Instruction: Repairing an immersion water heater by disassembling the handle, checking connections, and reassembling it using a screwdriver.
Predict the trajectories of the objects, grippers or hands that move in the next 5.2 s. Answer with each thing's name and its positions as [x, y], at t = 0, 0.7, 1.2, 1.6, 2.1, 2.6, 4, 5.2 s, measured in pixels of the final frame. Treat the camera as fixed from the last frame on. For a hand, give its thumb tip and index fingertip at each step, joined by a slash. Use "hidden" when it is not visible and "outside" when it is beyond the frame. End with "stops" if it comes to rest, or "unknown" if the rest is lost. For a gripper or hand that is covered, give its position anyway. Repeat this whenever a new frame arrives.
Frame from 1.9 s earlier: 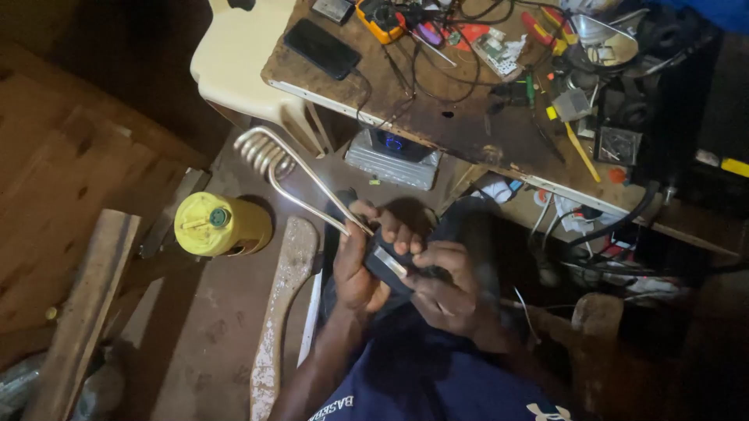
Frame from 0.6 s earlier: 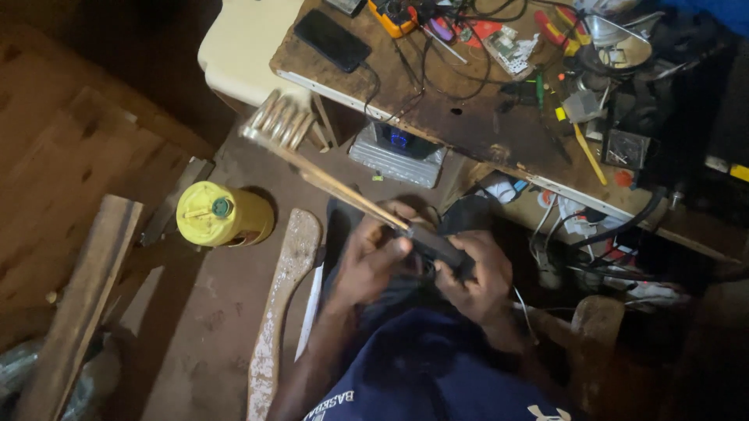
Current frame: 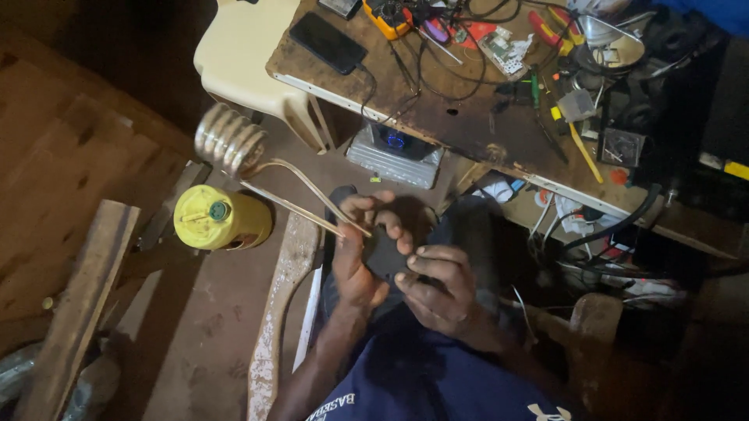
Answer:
immersion water heater with metal coil and black handle: [307, 205] [317, 194] [326, 191] [320, 186] [312, 173] [305, 169] [348, 195] [364, 174]
left hand: [343, 225]/[369, 205] [340, 213]/[395, 201] [355, 210]/[389, 212] [401, 224]/[397, 208] [371, 200]/[367, 197] [330, 189]/[354, 200] [371, 219]/[395, 233] [364, 217]/[419, 223]
right hand: [400, 284]/[396, 279] [412, 267]/[406, 262] [413, 254]/[409, 262] [414, 246]/[414, 254] [401, 215]/[387, 222] [421, 101]/[428, 100] [511, 129]/[517, 124] [408, 255]/[408, 255]

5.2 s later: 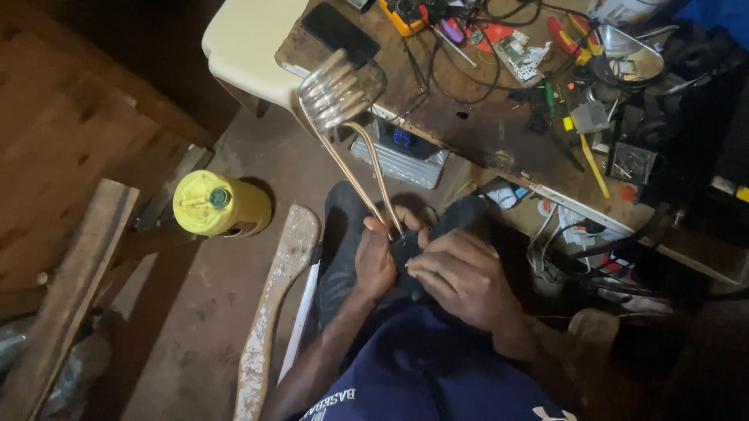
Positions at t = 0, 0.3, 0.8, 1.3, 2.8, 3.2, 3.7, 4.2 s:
immersion water heater with metal coil and black handle: [365, 175] [358, 177] [358, 177] [358, 183] [325, 206] [332, 204] stops
left hand: [362, 218]/[418, 228] [359, 215]/[408, 222] [359, 214]/[407, 226] [359, 209]/[402, 222] [334, 227]/[365, 235] [341, 226]/[371, 236] stops
right hand: [405, 262]/[404, 262] [392, 276]/[395, 275] [406, 273]/[393, 264] [396, 268]/[400, 266] [551, 118]/[553, 115] [560, 120]/[560, 106] [554, 122]/[561, 100] [556, 121]/[557, 106]

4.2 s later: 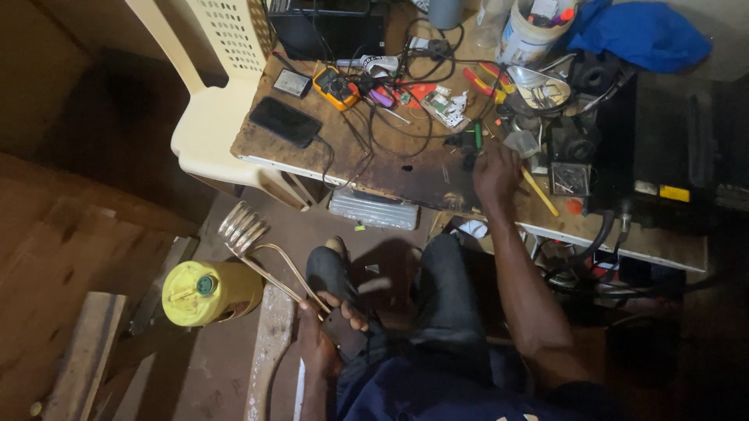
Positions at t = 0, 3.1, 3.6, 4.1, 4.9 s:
immersion water heater with metal coil and black handle: [290, 281] [353, 277] [295, 261] [282, 260] [282, 257]
purple screwdriver with orange cap: hidden hidden [347, 349] [326, 345] [321, 347]
left hand: [301, 303]/[335, 303] [360, 293]/[380, 309] [303, 281]/[329, 288] [290, 280]/[317, 289] [292, 280]/[318, 287]

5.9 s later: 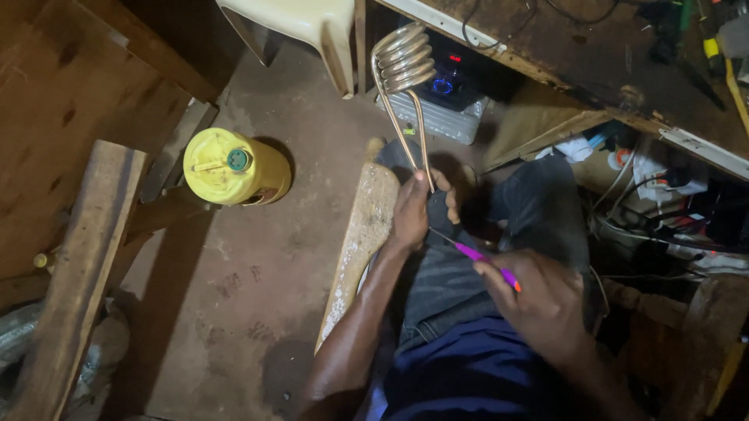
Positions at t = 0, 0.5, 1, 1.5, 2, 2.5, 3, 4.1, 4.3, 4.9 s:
immersion water heater with metal coil and black handle: [412, 134] [407, 136] [402, 138] [433, 143] [429, 141] [431, 142] [441, 144] [437, 144] [425, 140] [416, 139]
purple screwdriver with orange cap: [476, 256] [472, 256] [472, 256] [478, 249] [477, 253] [470, 250] [477, 252] [469, 250] [471, 249] [462, 249]
left hand: [420, 173]/[449, 189] [408, 171]/[444, 188] [384, 182]/[438, 186] [409, 190]/[459, 195] [408, 189]/[454, 195] [410, 178]/[458, 196] [426, 183]/[461, 200] [422, 194]/[462, 197] [415, 193]/[456, 193] [409, 193]/[450, 191]
right hand: [477, 270]/[493, 269] [476, 273]/[481, 262] [474, 274]/[485, 259] [520, 274]/[499, 252] [484, 265]/[497, 262] [486, 261]/[485, 252] [480, 266]/[509, 268] [484, 254]/[493, 257] [485, 257]/[496, 261] [487, 259]/[477, 250]

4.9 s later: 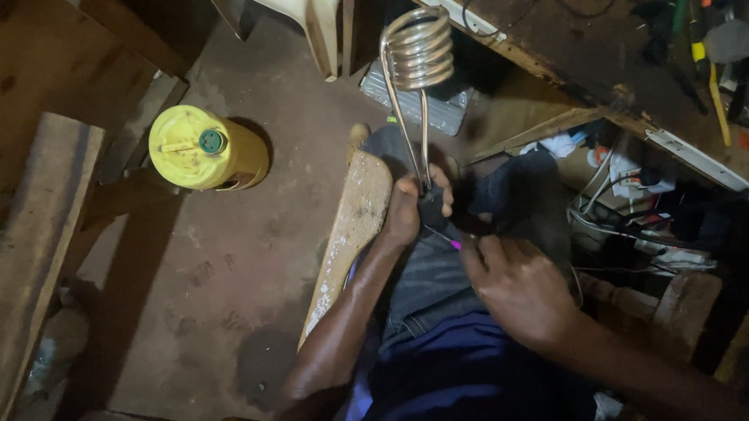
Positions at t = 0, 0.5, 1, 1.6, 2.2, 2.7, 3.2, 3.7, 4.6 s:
immersion water heater with metal coil and black handle: [413, 129] [414, 129] [421, 142] [400, 128] [426, 130] [435, 135] [434, 136] [430, 131] [426, 132]
purple screwdriver with orange cap: [458, 246] [458, 244] [506, 250] [472, 257] [465, 249] [470, 246] [471, 238] [466, 242] [460, 240]
left hand: [404, 186]/[445, 184] [452, 195]/[447, 188] [454, 202]/[460, 182] [438, 201]/[442, 177] [446, 201]/[451, 192] [449, 198]/[450, 197] [447, 193]/[452, 188] [445, 186]/[447, 186] [445, 187]/[446, 183]
right hand: [483, 257]/[473, 248] [479, 261]/[476, 260] [511, 275]/[522, 265] [483, 274]/[476, 255] [484, 269]/[472, 241] [478, 260]/[484, 253] [486, 248]/[489, 244] [485, 258]/[484, 255] [479, 250]/[477, 250]

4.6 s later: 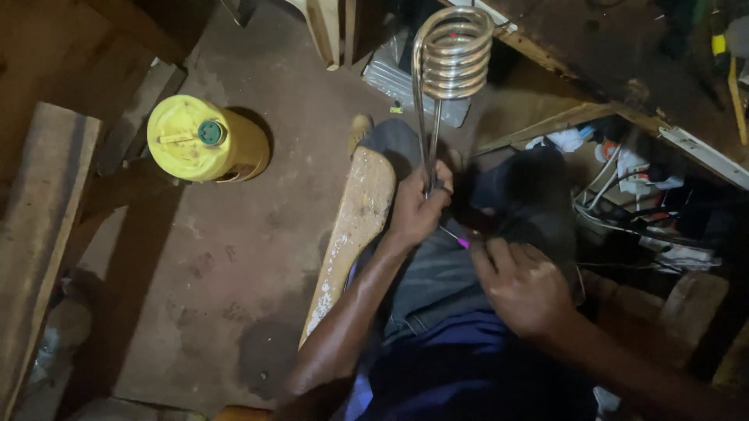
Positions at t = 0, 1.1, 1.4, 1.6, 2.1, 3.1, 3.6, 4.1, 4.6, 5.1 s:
immersion water heater with metal coil and black handle: [431, 129] [419, 129] [406, 137] [407, 142] [380, 165] [395, 149] [392, 148] [394, 142] stops
purple screwdriver with orange cap: [463, 242] [518, 252] [480, 229] [467, 237] [457, 249] [472, 228] [485, 217] [477, 208] [479, 207] [525, 166]
left hand: [449, 187]/[450, 183] [452, 202]/[461, 182] [438, 207]/[456, 180] [435, 213]/[455, 188] [420, 177]/[443, 215] [420, 164]/[457, 195] [439, 182]/[453, 177] [459, 199]/[452, 171] [464, 206]/[459, 153] [452, 202]/[450, 164]
right hand: [483, 254]/[481, 253] [509, 264]/[510, 254] [445, 248]/[457, 231] [436, 245]/[459, 239] [438, 244]/[457, 234] [448, 233]/[461, 227] [458, 217]/[457, 210] [460, 212]/[455, 203] [460, 206]/[455, 201] [508, 171]/[508, 169]

